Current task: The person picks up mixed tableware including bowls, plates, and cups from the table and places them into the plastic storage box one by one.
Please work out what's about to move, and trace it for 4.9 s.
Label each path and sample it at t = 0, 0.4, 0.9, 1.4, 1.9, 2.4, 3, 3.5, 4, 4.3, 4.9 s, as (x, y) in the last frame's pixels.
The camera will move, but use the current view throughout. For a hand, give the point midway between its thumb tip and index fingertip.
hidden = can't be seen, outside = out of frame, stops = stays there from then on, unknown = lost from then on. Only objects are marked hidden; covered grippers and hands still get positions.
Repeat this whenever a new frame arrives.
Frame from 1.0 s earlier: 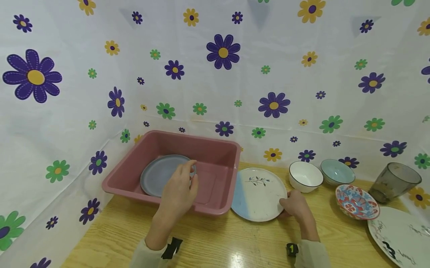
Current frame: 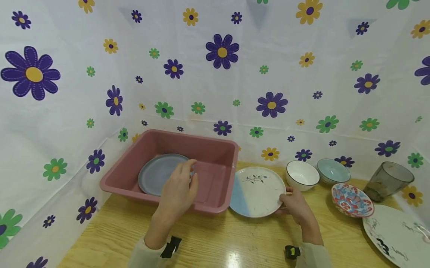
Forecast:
white and blue plate with leaf sprig: (257, 192) (257, 192) (258, 192) (261, 192) (264, 192) (271, 192) (276, 188) (281, 183) (282, 181) (281, 181) (272, 183)
left hand: (191, 166) (192, 166) (192, 166) (193, 167) (194, 167) (194, 167) (195, 168) (197, 169) (199, 170) (202, 170) (213, 169)
right hand: (271, 189) (270, 189) (273, 189) (275, 185) (279, 183) (285, 182) (295, 180) (302, 179) (305, 179) (304, 178) (297, 178)

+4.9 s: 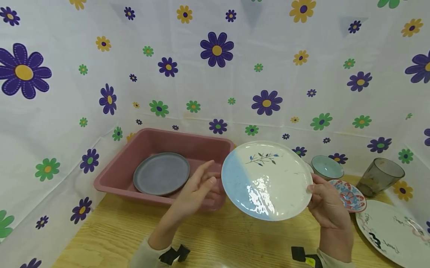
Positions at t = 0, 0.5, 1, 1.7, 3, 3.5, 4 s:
white and blue plate with leaf sprig: (267, 181) (260, 185) (258, 185) (252, 182) (234, 174) (227, 170) (220, 165)
left hand: (208, 167) (214, 171) (213, 173) (206, 170) (191, 164) (185, 162) (178, 159)
right hand: (291, 175) (285, 176) (285, 175) (278, 172) (263, 167) (255, 168) (249, 167)

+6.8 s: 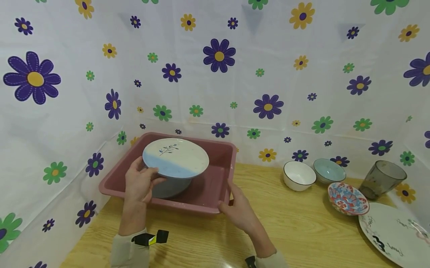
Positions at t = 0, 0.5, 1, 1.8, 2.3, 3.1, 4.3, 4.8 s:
white and blue plate with leaf sprig: (175, 158) (170, 159) (167, 161) (165, 166) (165, 167) (162, 169) hidden (164, 175)
left hand: (150, 160) (146, 161) (145, 162) (144, 165) (145, 165) (139, 170) unknown

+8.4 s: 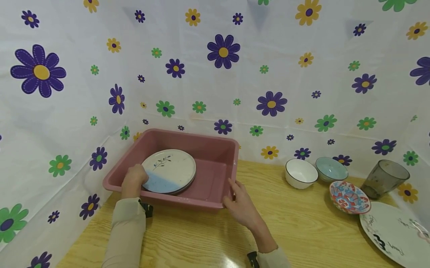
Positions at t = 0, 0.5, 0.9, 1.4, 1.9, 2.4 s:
right hand: (219, 183) (218, 183) (220, 183) (221, 180) (237, 182) (244, 185)

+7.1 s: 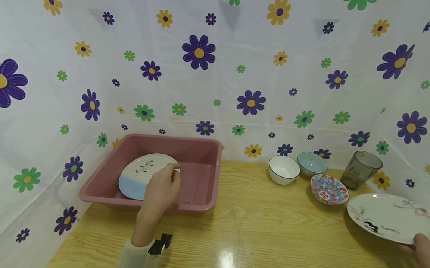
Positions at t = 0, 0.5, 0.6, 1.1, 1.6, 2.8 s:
large white plate with pink floral pattern: hidden hidden hidden (382, 198) (361, 192) (316, 172)

